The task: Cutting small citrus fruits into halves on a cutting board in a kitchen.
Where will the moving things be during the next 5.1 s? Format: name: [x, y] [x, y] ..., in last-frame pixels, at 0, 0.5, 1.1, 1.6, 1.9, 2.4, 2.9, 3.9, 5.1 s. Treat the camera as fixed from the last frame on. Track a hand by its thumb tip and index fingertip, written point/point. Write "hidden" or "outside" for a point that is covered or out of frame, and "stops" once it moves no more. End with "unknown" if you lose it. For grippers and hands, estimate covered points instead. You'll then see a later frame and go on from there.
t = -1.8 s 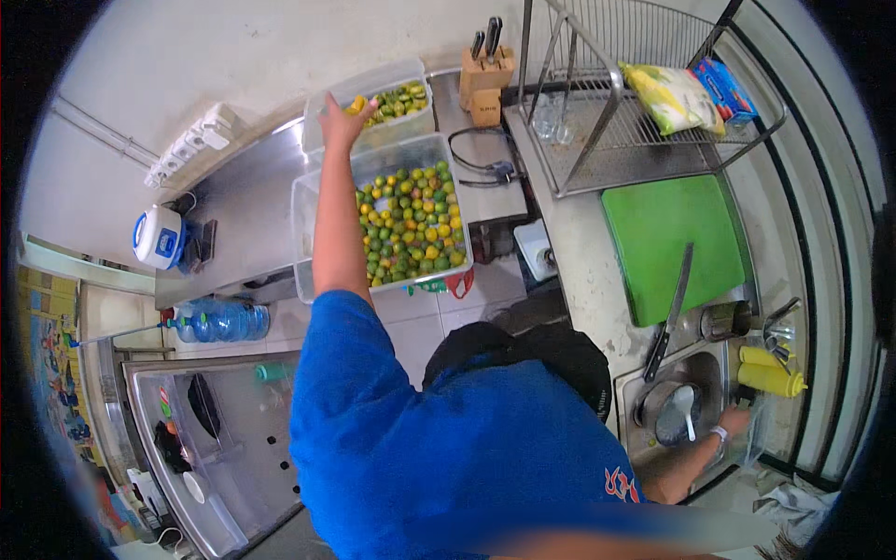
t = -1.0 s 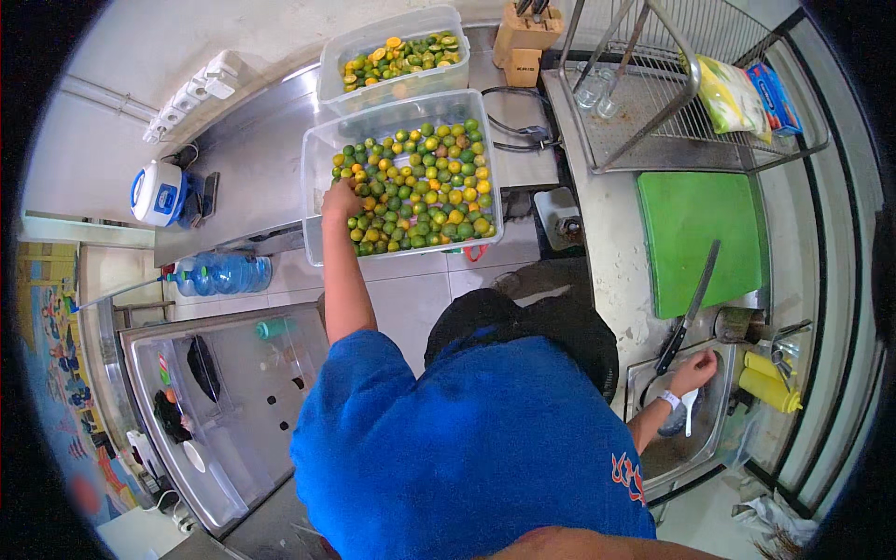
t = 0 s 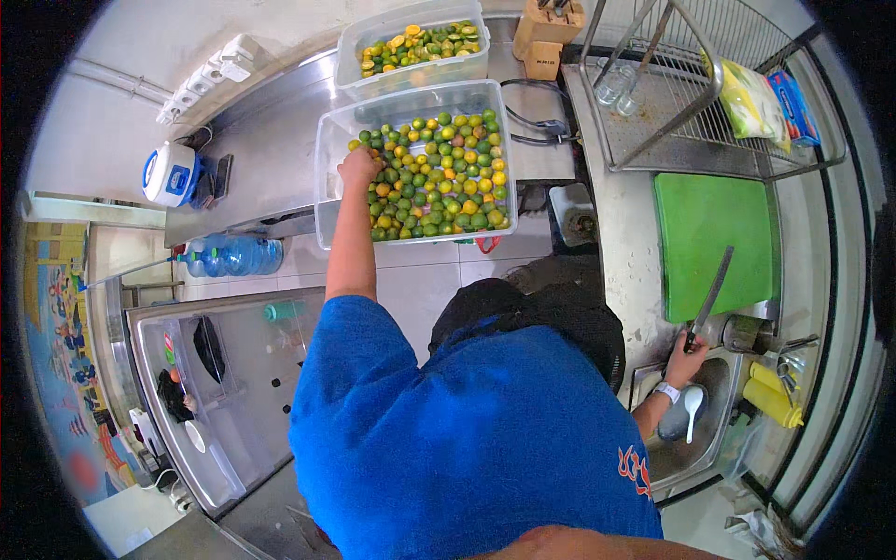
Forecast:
long black-handled knife: [707, 304] [708, 314] [699, 329] [686, 339] [684, 338] [685, 333] [684, 338] [683, 340] [701, 300]
small yellow citrus fruit: [354, 146] [380, 124] [655, 227] [691, 270] stops
left hand: [380, 165]/[372, 158] [384, 125]/[383, 120] [650, 235]/[656, 217] [682, 277]/[692, 264] [682, 275]/[688, 263] [679, 274]/[680, 262] stops
right hand: [687, 336]/[695, 341] [683, 348]/[686, 351] [661, 358]/[665, 361] [641, 371]/[650, 370] [637, 371]/[658, 362] [638, 369]/[662, 357] [636, 369]/[661, 357] [632, 373]/[658, 361] [662, 336]/[685, 319]

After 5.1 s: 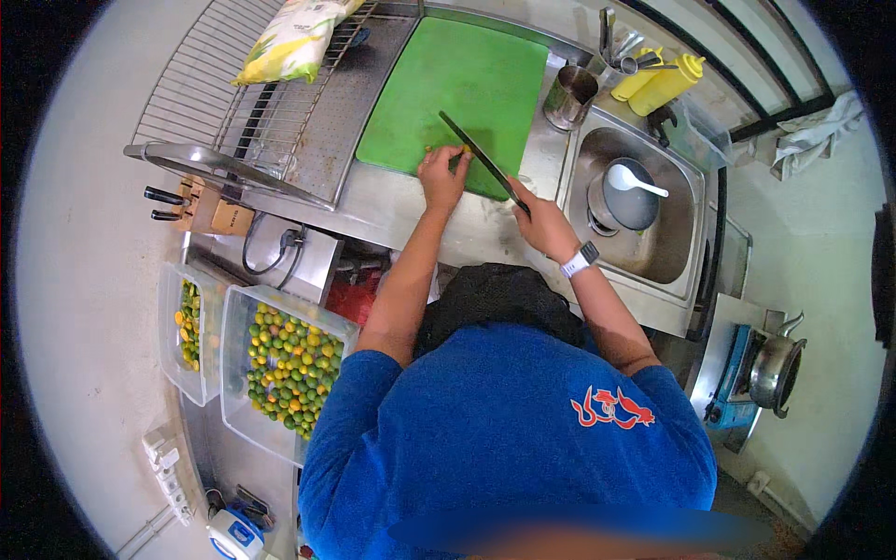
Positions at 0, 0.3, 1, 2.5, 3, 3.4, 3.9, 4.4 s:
long black-handled knife: [487, 165] [496, 176] [486, 167] [488, 172] [482, 164] [502, 192] [536, 203] [552, 206]
left hand: [468, 157]/[458, 155] [470, 158]/[460, 157] [466, 157]/[458, 153] [461, 147]/[453, 142] [465, 150]/[457, 144] [461, 145]/[453, 142] [467, 154]/[453, 128] [482, 161]/[471, 140]
right hand: [518, 212]/[512, 178] [527, 228]/[521, 193] [516, 221]/[511, 185] [514, 226]/[512, 189] [505, 217]/[506, 181] [529, 246]/[526, 210] [545, 254]/[547, 223] [558, 250]/[563, 220]

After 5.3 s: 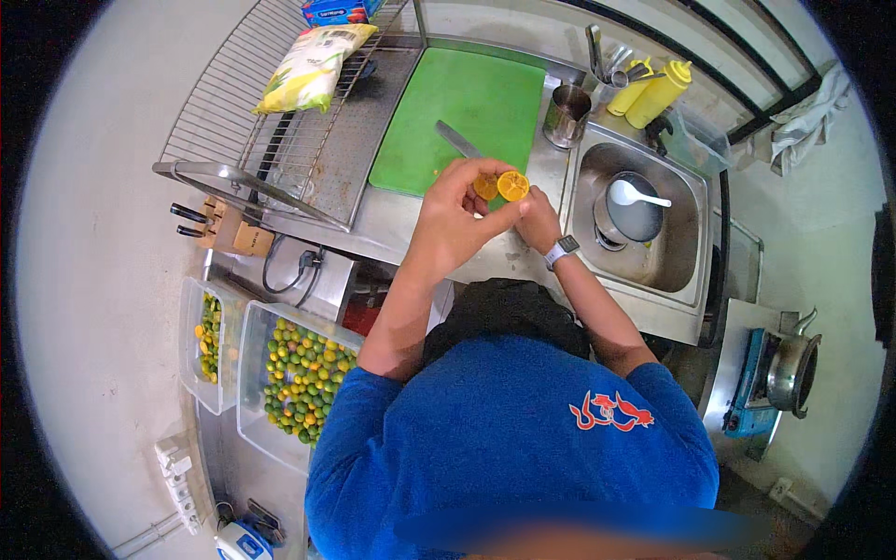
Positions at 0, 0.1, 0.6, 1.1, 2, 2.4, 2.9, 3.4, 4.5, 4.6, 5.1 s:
long black-handled knife: [472, 153] [471, 151] [493, 177] [493, 177] [493, 177] [487, 171] [485, 165] [496, 176] [512, 211] [510, 212] [496, 216]
small yellow citrus fruit: [501, 186] [498, 187] [526, 210] [641, 226] hidden hidden hidden hidden hidden hidden hidden
small green citrus fruit: hidden hidden hidden hidden hidden hidden hidden [305, 347] [450, 170] stops
left hand: [515, 210]/[502, 175] [513, 211]/[500, 176] [537, 232]/[532, 192] [518, 240]/[510, 193] [357, 284]/[343, 258] [290, 372]/[281, 367] [321, 355]/[309, 354] [316, 349]/[301, 354] [460, 178]/[447, 166] stops
right hand: [514, 211]/[511, 193] [516, 208]/[511, 191] [547, 190]/[512, 190] [654, 224]/[645, 215] [558, 224]/[561, 213] [524, 212]/[532, 194] [522, 198]/[526, 183] [537, 210]/[540, 202] [542, 261]/[541, 233] [539, 263]/[537, 234] [531, 267]/[527, 234]

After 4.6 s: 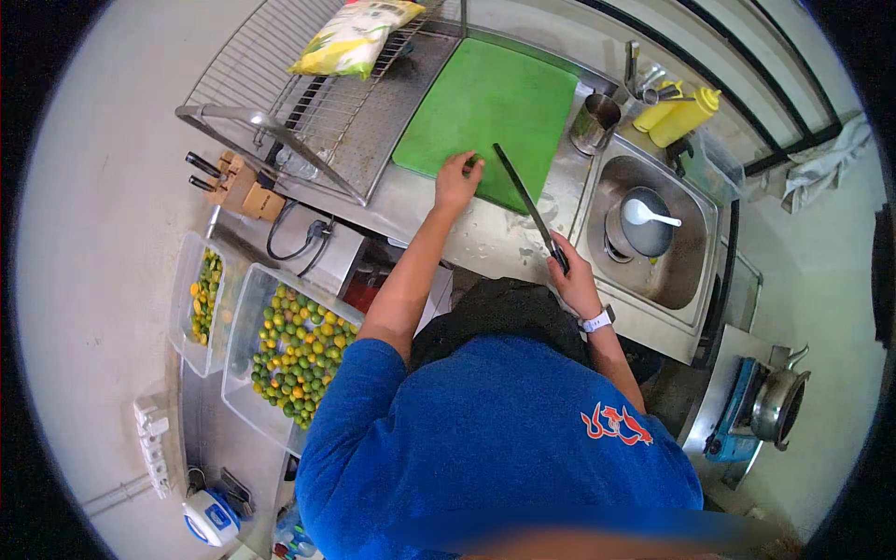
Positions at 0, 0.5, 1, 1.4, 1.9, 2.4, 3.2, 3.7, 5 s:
long black-handled knife: [532, 209] [519, 210] [517, 208] [518, 205] [517, 205] [515, 202] [501, 182] [503, 187] [484, 166]
right hand: [551, 263]/[554, 235] [543, 265]/[544, 233] [543, 265]/[542, 231] [543, 260]/[543, 226] [543, 261]/[541, 228] [543, 260]/[540, 224] [528, 234]/[525, 203] [530, 242]/[528, 208] [506, 214]/[504, 183]

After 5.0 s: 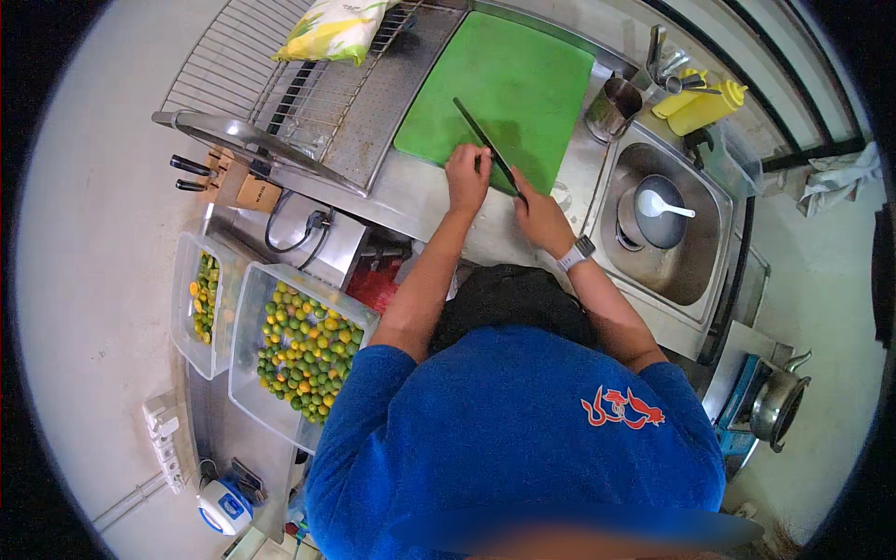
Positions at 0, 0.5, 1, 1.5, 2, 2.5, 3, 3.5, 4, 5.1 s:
long black-handled knife: [494, 154] [485, 144] [496, 155] [506, 171] [507, 166] [595, 219] [579, 210] [578, 193] [569, 188] [588, 203]
small green citrus fruit: [482, 158] [484, 161] [485, 158] [488, 164] [489, 165] [500, 157] [497, 155] [328, 218] hidden hidden
left hand: [487, 153]/[480, 157] [489, 156]/[483, 158] [494, 158]/[486, 155] [499, 166]/[489, 160] [497, 169]/[491, 161] [508, 176]/[494, 141] [500, 167]/[495, 148] [346, 227]/[335, 210] [237, 311]/[231, 314] [293, 297]/[285, 299]
right hand: [517, 204]/[515, 170] [508, 195]/[508, 164] [519, 207]/[519, 174] [528, 224]/[530, 189] [523, 208]/[526, 175] [592, 240]/[600, 219] [579, 244]/[586, 221] [583, 226]/[591, 203] [573, 218]/[581, 193] [587, 232]/[598, 210]

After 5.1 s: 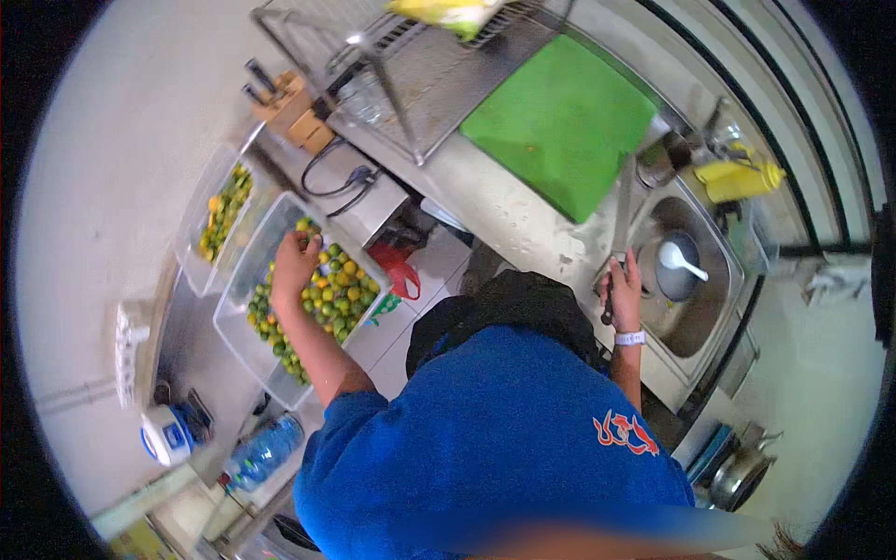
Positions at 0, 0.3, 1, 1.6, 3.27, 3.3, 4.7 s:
long black-handled knife: [620, 238] [616, 239] [591, 218] [583, 222] [589, 230] [589, 230] [576, 177]
small green citrus fruit: [307, 241] [479, 168] [557, 175] stops
left hand: [316, 238]/[307, 239] [486, 182]/[484, 166] [561, 183]/[558, 168] [561, 181]/[555, 171] [568, 177]/[558, 177] stops
right hand: [613, 263]/[626, 248] [608, 267]/[620, 251] [585, 271]/[600, 247] [580, 279]/[594, 252] [591, 291]/[603, 258] [591, 291]/[603, 258] [582, 227]/[590, 199]

